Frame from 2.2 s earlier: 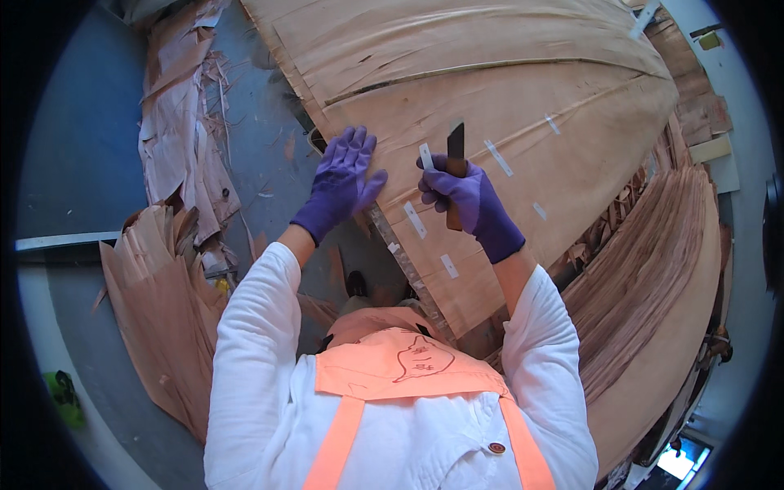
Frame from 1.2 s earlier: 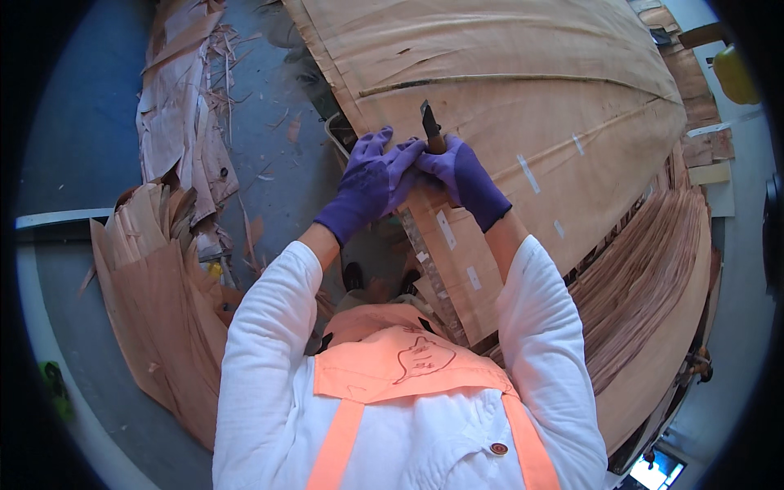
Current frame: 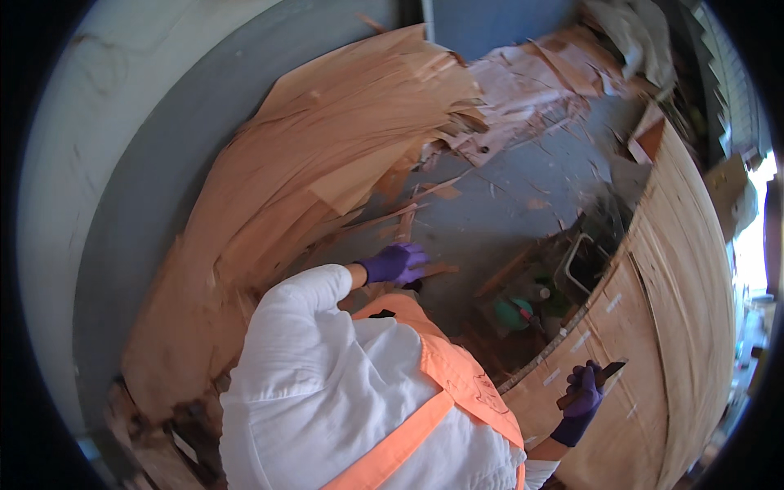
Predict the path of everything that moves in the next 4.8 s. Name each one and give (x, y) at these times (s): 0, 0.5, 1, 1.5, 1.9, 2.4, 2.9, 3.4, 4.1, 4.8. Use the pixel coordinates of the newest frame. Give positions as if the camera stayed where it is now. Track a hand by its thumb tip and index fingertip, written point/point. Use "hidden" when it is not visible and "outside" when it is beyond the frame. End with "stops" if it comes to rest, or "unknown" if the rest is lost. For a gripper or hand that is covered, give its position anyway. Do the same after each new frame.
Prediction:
wooden-handled knife: (599, 379) (525, 294) (482, 205) (456, 158) (444, 188) (431, 213) (458, 315) (525, 459) (568, 409) (571, 422)
long reddish veneer strip: hidden (280, 112) (280, 112) (280, 112) (280, 112) (280, 104) (397, 134) (481, 390) (528, 361) (522, 358)
left hand: (423, 271)/(429, 259) (344, 242)/(345, 240) (325, 201)/(326, 201) (286, 156)/(281, 157) (269, 125)/(273, 132) (266, 106)/(265, 108) (364, 143)/(374, 138) (465, 352)/(472, 350) (542, 356)/(560, 348) (530, 378)/(547, 370)
right hand: (590, 367)/(591, 361) (533, 282)/(533, 277) (466, 201)/(467, 201) (444, 162)/(445, 164) (433, 193)/(435, 196) (419, 220)/(420, 223) (445, 309)/(458, 303) (515, 442)/(539, 443) (559, 406)/(560, 405) (563, 427)/(564, 423)

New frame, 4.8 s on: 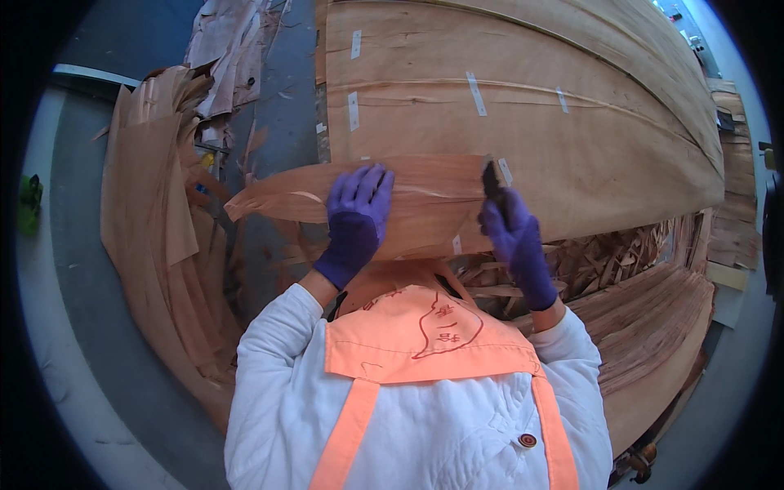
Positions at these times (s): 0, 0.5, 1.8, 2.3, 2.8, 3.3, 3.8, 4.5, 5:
wooden-handled knife: (494, 190) (405, 175) (452, 171) (473, 153) (404, 156) (493, 178) (477, 156) (452, 152) (445, 150)
left hand: (385, 198)/(388, 174) (388, 194)/(382, 174) (411, 196)/(411, 170) (412, 195)/(415, 171) (412, 198)/(416, 171) (413, 199)/(416, 172) (413, 197)/(415, 171) (414, 198)/(416, 171) (305, 214)/(322, 191)
right hand: (488, 204)/(489, 198) (412, 193)/(417, 186) (474, 175)/(471, 168) (482, 159)/(489, 151) (422, 155)/(424, 147) (501, 187)/(507, 182) (486, 166)/(483, 151) (460, 165)/(465, 154) (448, 164)/(454, 151)

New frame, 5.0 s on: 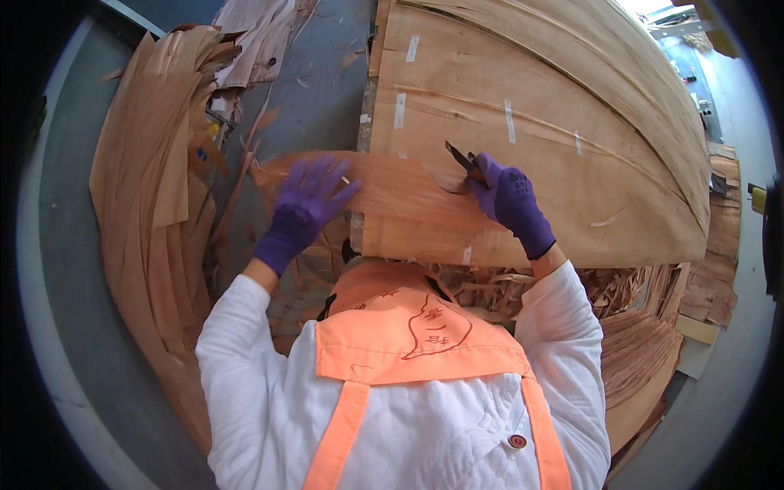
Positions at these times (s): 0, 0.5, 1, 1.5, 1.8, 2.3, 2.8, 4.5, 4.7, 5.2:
wooden-handled knife: (473, 168) (474, 165) (529, 179) (521, 165) (494, 134) (447, 126) (432, 118) (436, 107) (452, 107) (517, 159)
long reddish veneer strip: (374, 186) (269, 50) (459, 130) (450, 133) (448, 133) (437, 125) (433, 127) (431, 126) (434, 128) (443, 131)
left hand: (328, 200)/(351, 181) (250, 94)/(253, 80) (439, 131)/(459, 113) (426, 142)/(441, 119) (435, 138)/(438, 117) (429, 122)/(421, 102) (428, 120)/(419, 111) (448, 145)/(449, 126) stops
right hand: (473, 181)/(481, 170) (473, 184)/(481, 172) (518, 192)/(524, 188) (514, 176)/(519, 173) (489, 151)/(498, 150) (446, 137)/(456, 137) (438, 137)/(446, 132) (450, 108)/(451, 103) (466, 113)/(468, 107) (522, 170)/(529, 165)

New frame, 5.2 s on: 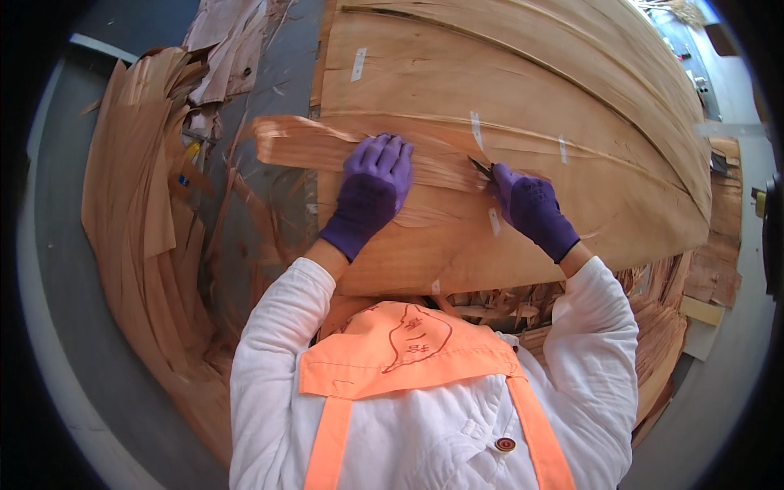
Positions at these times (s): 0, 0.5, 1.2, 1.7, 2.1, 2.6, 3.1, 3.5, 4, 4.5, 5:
wooden-handled knife: (489, 174) (508, 163) (648, 231) (446, 155) (460, 176) stops
long reddish veneer strip: (398, 154) (409, 155) (411, 142) (411, 144) (204, 181) hidden hidden hidden hidden hidden hidden
long white perforated tape strip: hidden hidden hidden hidden hidden hidden hidden (652, 111) (614, 260) (493, 300) (443, 243)
left hand: (405, 169)/(406, 146) (418, 183)/(402, 144) (408, 158)/(403, 144) (407, 155)/(404, 142) (170, 184)/(182, 171) (148, 129)/(160, 130) unknown
right hand: (495, 186)/(503, 180) (507, 179)/(511, 163) (620, 223)/(639, 206) (452, 170)/(454, 155) (493, 180)/(498, 164) (682, 44)/(680, 36) (679, 4)/outside (638, 126)/(625, 110) (591, 264)/(581, 251) (507, 295)/(496, 272) (453, 247)/(444, 233)

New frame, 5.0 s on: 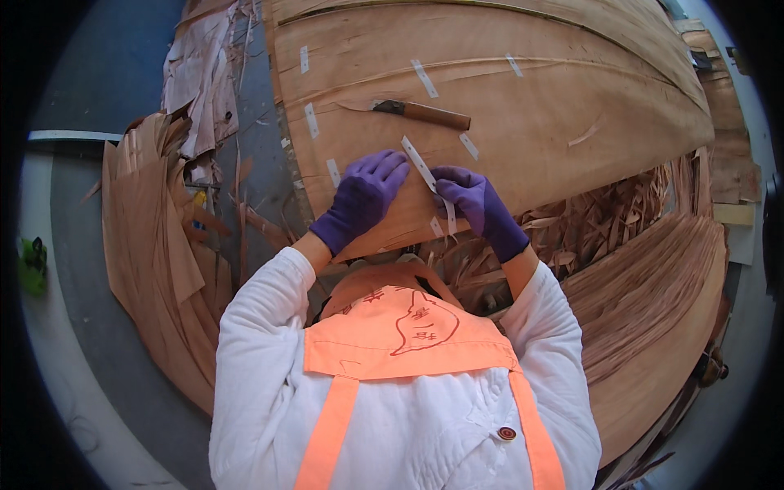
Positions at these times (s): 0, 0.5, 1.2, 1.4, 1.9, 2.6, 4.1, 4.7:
wooden-handled knife: (423, 113) (423, 113) (423, 113) (423, 113) (423, 113) (423, 113) (420, 116) (488, 103)
long white perforated tape strip: (430, 181) (431, 188) (405, 206) (380, 170) (383, 185) (401, 149) (344, 105) (344, 102)
left hand: (393, 182)/(406, 160) (399, 184)/(424, 165) (338, 190)/(356, 167) (348, 193)/(363, 170) (360, 189)/(379, 163) (345, 173)/(363, 152) (327, 125)/(350, 109) outside
right hand: (442, 183)/(430, 175) (441, 206)/(436, 210) (415, 203)/(407, 208) (389, 169)/(384, 179) (386, 196)/(384, 201) (412, 153)/(405, 153) (441, 125)/(442, 110) outside

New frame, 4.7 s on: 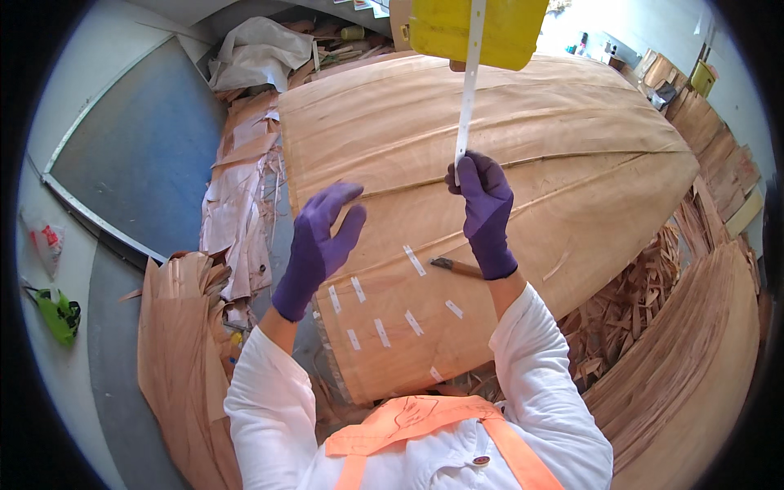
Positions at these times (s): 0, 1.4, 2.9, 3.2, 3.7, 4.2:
wooden-handled knife: (462, 268) (462, 268) (471, 258) (472, 257) (445, 266) (398, 256)
large tan veneer sheet: (478, 171) (478, 171) (478, 171) (446, 188) (433, 186) (423, 188)
white perforated tape strip: (461, 153) (384, 275) (354, 265) stops
left hand: (361, 210)/(357, 191) (382, 299)/(386, 282) (361, 265)/(345, 242) (360, 268)/(343, 246) (383, 326)/(362, 297) (366, 319)/(344, 289)
right hand: (463, 165)/(462, 154) (403, 277)/(407, 271) (476, 266)/(476, 256) (468, 253)/(465, 244) (434, 270)/(430, 266) (411, 261)/(396, 244)

